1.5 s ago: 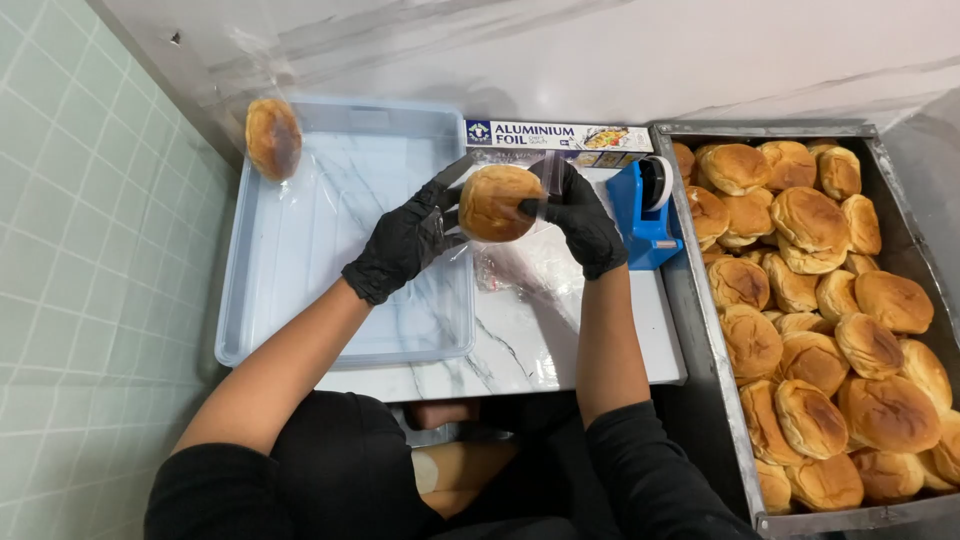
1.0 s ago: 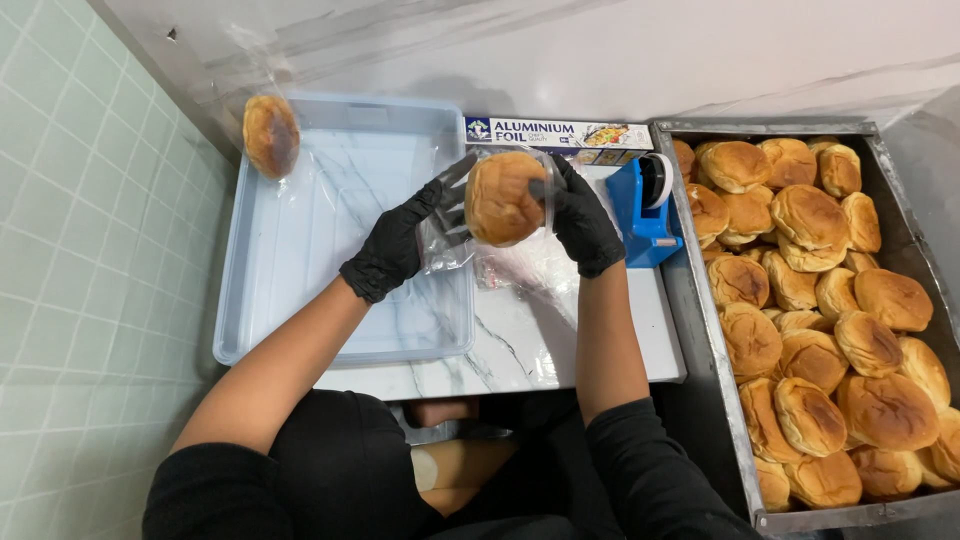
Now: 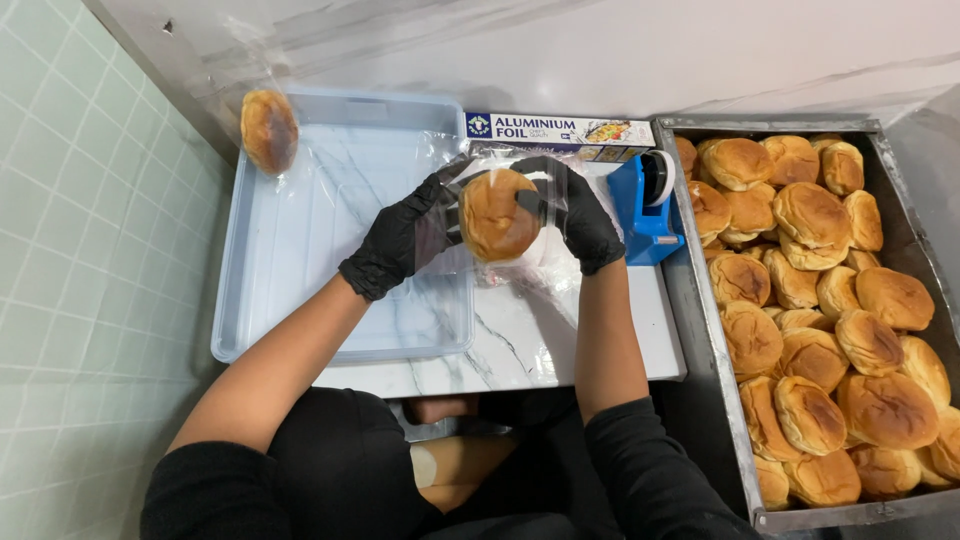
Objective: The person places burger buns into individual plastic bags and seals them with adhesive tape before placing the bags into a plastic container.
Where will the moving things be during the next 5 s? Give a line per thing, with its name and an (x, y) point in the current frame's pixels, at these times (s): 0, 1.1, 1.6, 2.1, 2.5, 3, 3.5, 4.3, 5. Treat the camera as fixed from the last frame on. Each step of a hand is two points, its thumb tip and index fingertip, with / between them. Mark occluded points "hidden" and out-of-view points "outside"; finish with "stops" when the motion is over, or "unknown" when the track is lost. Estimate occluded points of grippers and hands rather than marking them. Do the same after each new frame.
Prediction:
burger bun: (499, 214) (483, 188) (476, 188) (474, 175) (473, 182) (489, 157) (492, 155) (477, 173) (462, 187)
clear plastic bag: (489, 207) (490, 194) (489, 192) (492, 180) (494, 184) (502, 161) (504, 161) (498, 179) (480, 189)
left hand: (447, 157)/(476, 169) (451, 161)/(463, 180) (454, 171)/(460, 167) (452, 182)/(456, 153) (462, 189)/(459, 149) (470, 204)/(469, 160) (474, 215)/(482, 183) (448, 181)/(450, 155) (451, 167)/(449, 146)
right hand: (519, 193)/(521, 159) (507, 186)/(524, 145) (505, 180)/(515, 143) (507, 205)/(522, 143) (492, 224)/(509, 141) (501, 192)/(525, 126) (507, 190)/(531, 126) (501, 197)/(509, 135) (490, 208)/(497, 154)

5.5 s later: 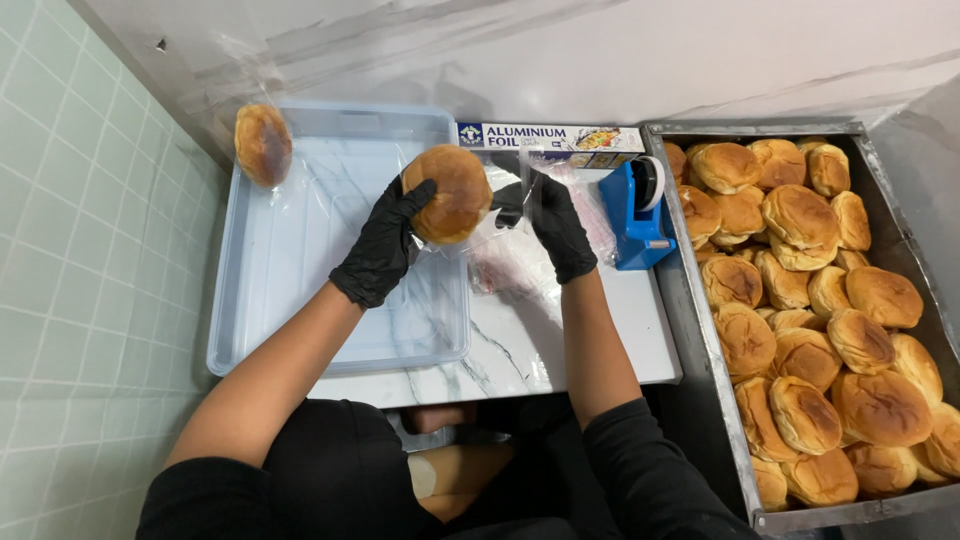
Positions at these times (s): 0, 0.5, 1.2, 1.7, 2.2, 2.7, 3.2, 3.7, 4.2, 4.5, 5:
burger bun: (446, 193) (429, 183) (442, 192) (426, 177) (431, 168) (483, 186) (448, 172) (471, 184) (448, 191) (422, 188) (435, 200)
clear plastic bag: (463, 195) (447, 177) (457, 183) (440, 165) (442, 157) (487, 167) (447, 155) (468, 167) (446, 177) (419, 174) (430, 185)
left hand: (439, 176)/(435, 161) (415, 167)/(417, 159) (431, 166)/(433, 162) (413, 159)/(414, 150) (417, 161)/(416, 146) (446, 181)/(442, 155) (443, 175)/(439, 160) (465, 183)/(444, 170) (445, 187)/(429, 184) (415, 184)/(401, 180) (433, 200)/(416, 188)
right hand: (522, 182)/(508, 165) (514, 204)/(524, 165) (516, 207)/(519, 155) (619, 146)/(629, 137) (460, 201)/(463, 172) (497, 188)/(508, 160) (558, 256)/(587, 211) (707, 364)/(723, 355) (706, 354)/(722, 352) stops

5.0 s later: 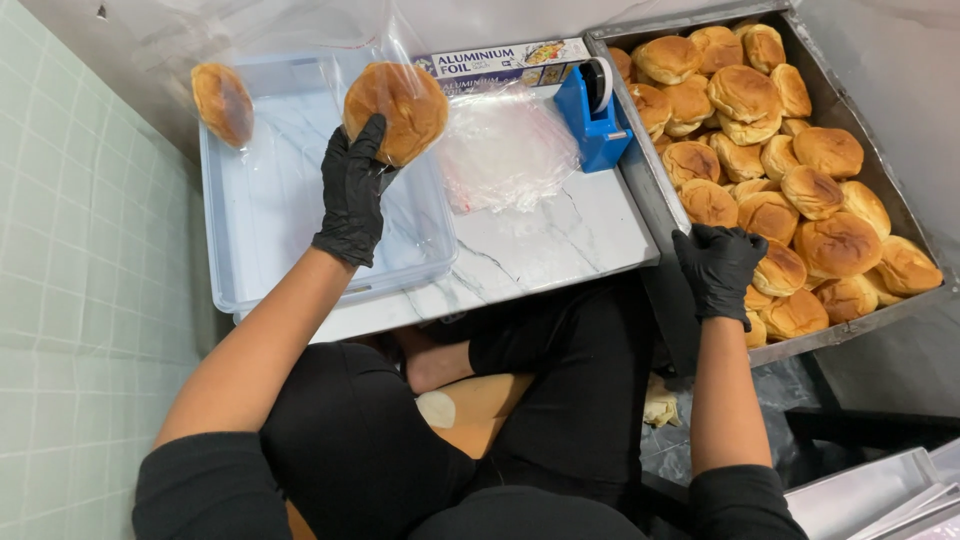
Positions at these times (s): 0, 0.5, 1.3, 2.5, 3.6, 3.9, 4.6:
burger bun: (394, 112) (375, 116) (372, 124) (470, 55) (482, 96) (475, 93) (495, 102)
clear plastic bag: (387, 98) (369, 101) (365, 107) (472, 27) (483, 71) (476, 72) (498, 76)
left hand: (392, 106)/(375, 109) (370, 110)/(343, 108) (354, 135)/(350, 117) outside (437, 56)/(427, 67) (437, 48)/(427, 59) (451, 61)/(436, 64)
right hand: (671, 234)/(692, 235) (668, 230)/(693, 229) (690, 208)/(705, 239) (486, 61)/(490, 25) (514, 55)/(506, 48) (529, 53)/(517, 50) (525, 47)/(523, 49)

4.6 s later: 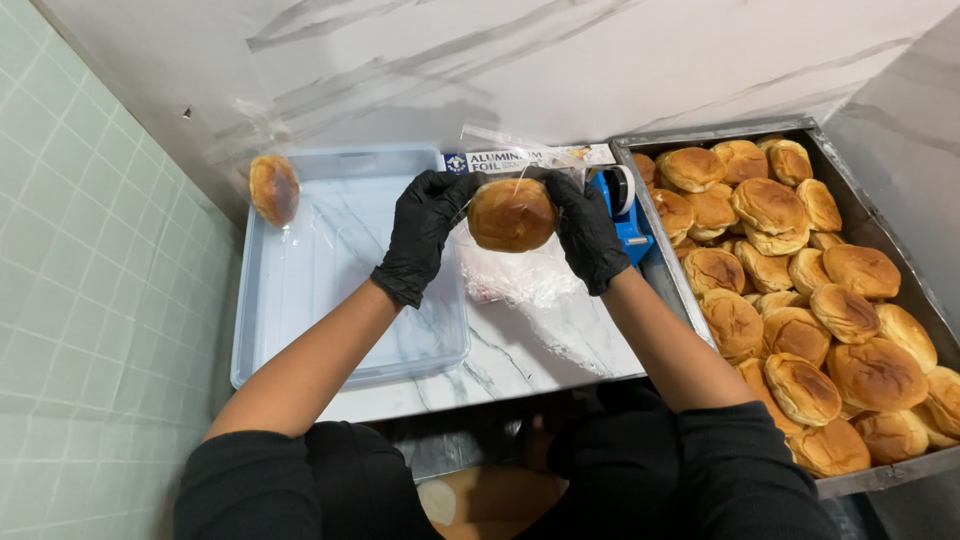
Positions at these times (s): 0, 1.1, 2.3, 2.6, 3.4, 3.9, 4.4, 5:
burger bun: (511, 214) (527, 217) (524, 210) (487, 188) (484, 191) (495, 199) (503, 215) (506, 211)
clear plastic bag: (516, 192) (529, 196) (526, 190) (491, 168) (491, 168) (502, 178) (506, 196) (510, 191)
left hand: (473, 178)/(461, 178) (521, 234)/(509, 179) (514, 224)/(505, 185) (479, 198)/(462, 168) (476, 196)/(458, 173) (484, 200)/(468, 179) (469, 172)/(462, 163) (461, 186)/(458, 157)
right hand: (543, 171)/(542, 171) (556, 147)/(550, 166) (564, 155)/(573, 166) (545, 219)/(545, 177) (536, 195)/(542, 170) (555, 184)/(549, 152) (520, 212)/(532, 157) (524, 207)/(531, 175)

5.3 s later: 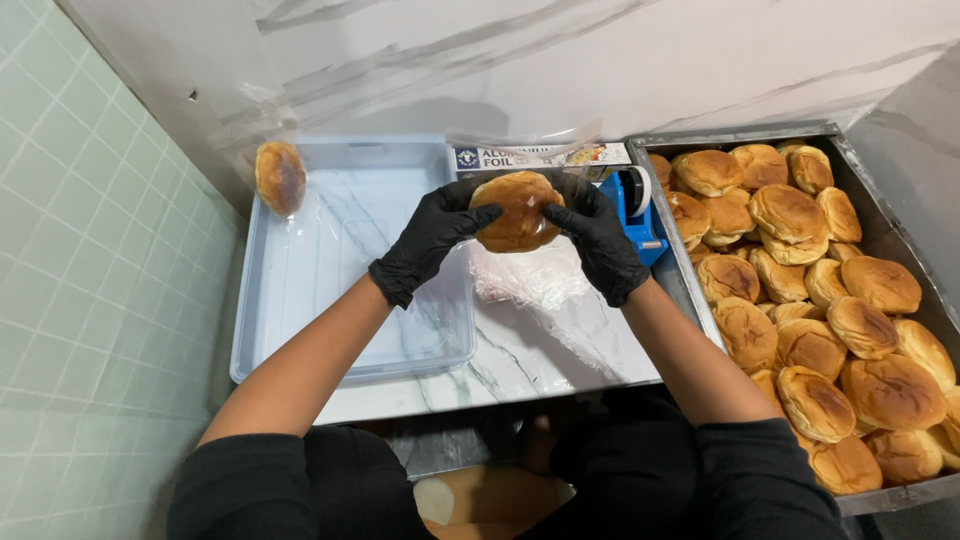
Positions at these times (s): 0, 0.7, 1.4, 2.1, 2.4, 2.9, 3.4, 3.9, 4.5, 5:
burger bun: (516, 212) (514, 215) (497, 222) (329, 171) (313, 179) (309, 171) (296, 183) (299, 172) stops
clear plastic bag: (521, 192) (517, 199) (500, 205) (319, 159) (305, 164) (301, 159) (291, 170) (294, 160) stops
left hand: (510, 204)/(503, 174) (509, 211)/(500, 180) (493, 212)/(486, 184) (323, 163)/(305, 156) (311, 170)/(282, 170) (318, 166)/(283, 161) (320, 197)/(280, 199) (314, 177)/(278, 182) (259, 150)/(229, 144) (345, 231)/(354, 197)
right hand: (538, 201)/(543, 173) (569, 175)/(569, 177) (598, 171)/(602, 165) (607, 174)/(605, 170) (602, 178)/(600, 176) (595, 180)/(592, 179) (597, 187)/(595, 186) (593, 187)/(590, 186) (588, 193)/(606, 181) (452, 330)/(435, 295)

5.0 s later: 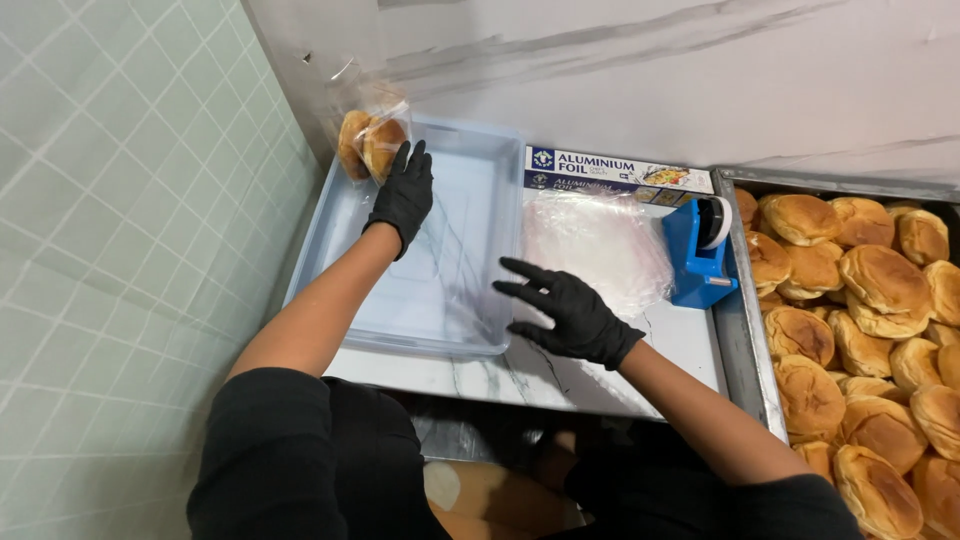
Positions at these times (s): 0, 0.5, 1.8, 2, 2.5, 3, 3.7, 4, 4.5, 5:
left hand: (415, 208)/(430, 177) (397, 195)/(409, 168) (369, 185)/(397, 163) (395, 191)/(414, 165) (390, 181)/(405, 158) (415, 190)/(432, 158) (419, 224)/(441, 178) (359, 175)/(391, 160) (371, 185)/(417, 168) (424, 209)/(430, 175)
right hand: (503, 322)/(495, 284) (492, 349)/(491, 325) (496, 360)/(500, 330) (495, 362)/(503, 330) (495, 359)/(505, 330) (497, 359)/(504, 332) (496, 364)/(502, 329) (499, 370)/(506, 329) (499, 373)/(512, 332) (508, 377)/(511, 330)

